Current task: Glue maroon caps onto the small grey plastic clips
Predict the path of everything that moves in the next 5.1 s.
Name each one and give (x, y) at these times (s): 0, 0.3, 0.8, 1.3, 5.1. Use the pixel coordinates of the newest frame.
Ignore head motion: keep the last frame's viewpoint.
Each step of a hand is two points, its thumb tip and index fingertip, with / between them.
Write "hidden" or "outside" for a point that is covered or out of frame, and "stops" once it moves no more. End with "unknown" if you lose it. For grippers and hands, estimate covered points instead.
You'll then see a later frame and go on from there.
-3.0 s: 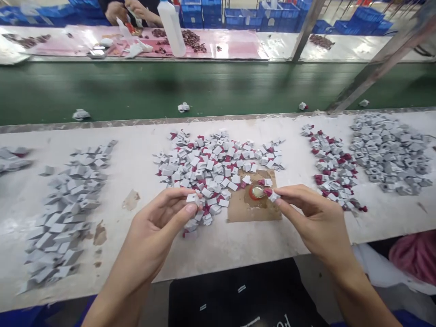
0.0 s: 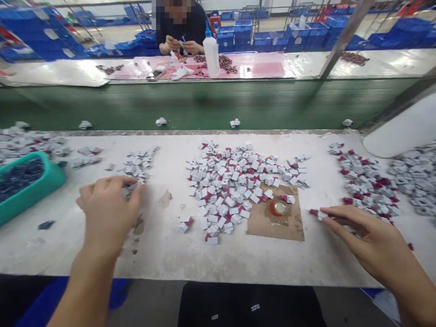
small grey plastic clip: (129, 188) (149, 191) (176, 194) hidden (222, 133)
grey clip with maroon cap: (317, 214) (308, 211) (294, 209) (303, 207) (227, 133)
grey clip with maroon cap: (347, 122) (347, 122) (347, 122) (347, 122) (320, 215)
left hand: (140, 184)/(139, 185) (177, 195)/(177, 197) (179, 199)/(178, 192) unknown
right hand: (322, 218)/(319, 212) (311, 214)/(305, 209) (295, 212)/(290, 208) (302, 211)/(297, 205) (318, 219)/(314, 212)

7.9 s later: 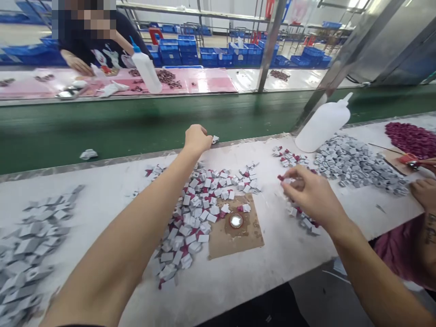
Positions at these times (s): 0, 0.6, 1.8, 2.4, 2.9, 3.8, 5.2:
small grey plastic clip: hidden hidden hidden (104, 233) (170, 229) (231, 242) (154, 159)
grey clip with maroon cap: (282, 178) (252, 221) hidden (234, 242) (232, 244) (239, 242) (159, 157)
grey clip with maroon cap: hidden (237, 159) (237, 159) (237, 159) (237, 159) (237, 159) (267, 229)
right hand: (281, 181)/(280, 182) (266, 216)/(266, 210) unknown

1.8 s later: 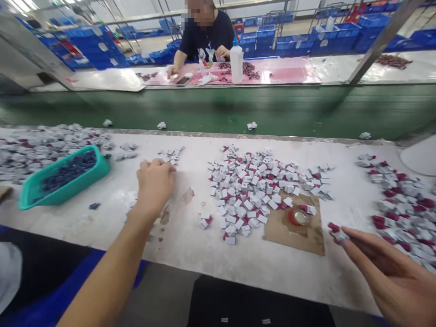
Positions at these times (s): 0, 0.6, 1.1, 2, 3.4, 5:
small grey plastic clip: hidden (192, 179) (243, 193) (327, 222) (254, 130) (254, 130)
grey clip with maroon cap: hidden (318, 225) (327, 224) (338, 226) (258, 130) (258, 130)
grey clip with maroon cap: (365, 135) (365, 135) (365, 135) (365, 135) (341, 233) (346, 228)
left hand: (170, 172)/(175, 171) (195, 185)/(192, 181) (250, 199)/(245, 193) (328, 228)/(331, 230) (178, 165)/(175, 160) (239, 209)/(232, 197)

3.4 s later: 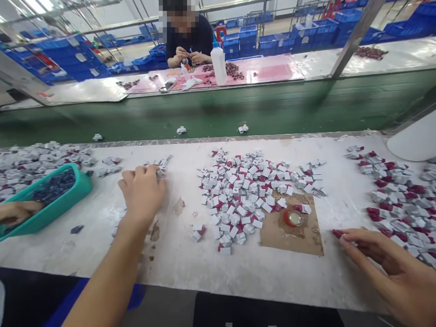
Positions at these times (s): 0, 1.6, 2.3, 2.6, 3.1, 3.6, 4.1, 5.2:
small grey plastic clip: hidden (221, 207) (277, 226) (281, 226) (300, 223) (312, 227) (312, 221) (258, 125)
grey clip with maroon cap: (339, 234) (346, 230) (319, 228) (312, 225) (330, 232) (329, 235) (334, 228) (262, 123)
grey clip with maroon cap: hidden hidden (370, 150) (370, 150) (370, 150) (370, 150) (370, 150) (301, 122)
left hand: (167, 176)/(164, 171) (233, 217)/(225, 206) (289, 235)/(281, 221) (292, 237)/(283, 225) (312, 227)/(307, 220) (324, 232)/(324, 226) (319, 225)/(324, 225) (264, 122)/(260, 122)
right hand: (342, 243)/(343, 237) (342, 228)/(339, 228) (320, 224)/(313, 219) (316, 225)/(306, 220) (333, 227)/(325, 219) (327, 230)/(322, 224) (331, 229)/(324, 221) (296, 112)/(302, 110)

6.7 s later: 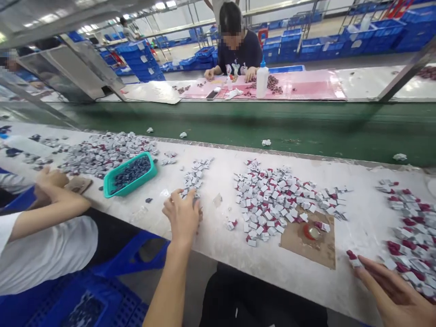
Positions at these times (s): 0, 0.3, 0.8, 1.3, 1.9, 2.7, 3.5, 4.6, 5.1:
small grey plastic clip: hidden (221, 191) (231, 196) (296, 202) (345, 222) (345, 233) (312, 148) (287, 148) (287, 148)
grey clip with maroon cap: (354, 216) (356, 244) (328, 229) (347, 226) (362, 231) (355, 238) (313, 147) (291, 148) (291, 148)
small grey plastic clip: hidden hidden hidden hidden hidden hidden hidden (216, 180) (237, 190)
grey clip with maroon cap: (400, 157) (400, 157) (400, 157) (400, 157) (400, 157) (400, 157) (316, 144) (347, 255) (346, 249)
left hand: (194, 199)/(196, 193) (213, 194)/(212, 191) (221, 200)/(217, 198) (275, 210)/(271, 200) (348, 230)/(347, 228) (339, 241)/(346, 243) (305, 143)/(297, 147) (218, 182)/(213, 182) unknown

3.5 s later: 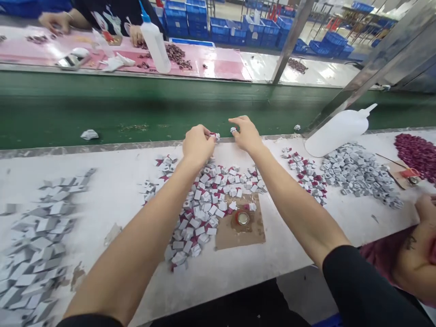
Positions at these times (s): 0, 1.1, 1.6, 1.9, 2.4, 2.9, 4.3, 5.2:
small grey plastic clip: (212, 137) (179, 143) stops
grey clip with maroon cap: (217, 136) (183, 142) stops
small grey plastic clip: hidden (83, 223) (122, 226) (151, 228) (207, 232) (250, 226) (204, 135) (163, 143)
grey clip with maroon cap: (234, 131) (270, 235) (270, 231) (256, 230) (247, 230) (262, 229) (209, 134) (169, 141)
grey clip with maroon cap: (297, 127) (297, 127) (297, 127) (297, 127) (297, 127) (297, 127) (251, 167) (283, 230)
left hand: (218, 131)/(213, 137) (96, 221)/(85, 223) unknown
right hand: (237, 132)/(228, 123) (277, 237)/(276, 234) (272, 230)/(269, 226) (261, 229)/(257, 223) (256, 228)/(251, 223) (269, 226)/(266, 219) (244, 169)/(244, 165) (280, 240)/(281, 231)

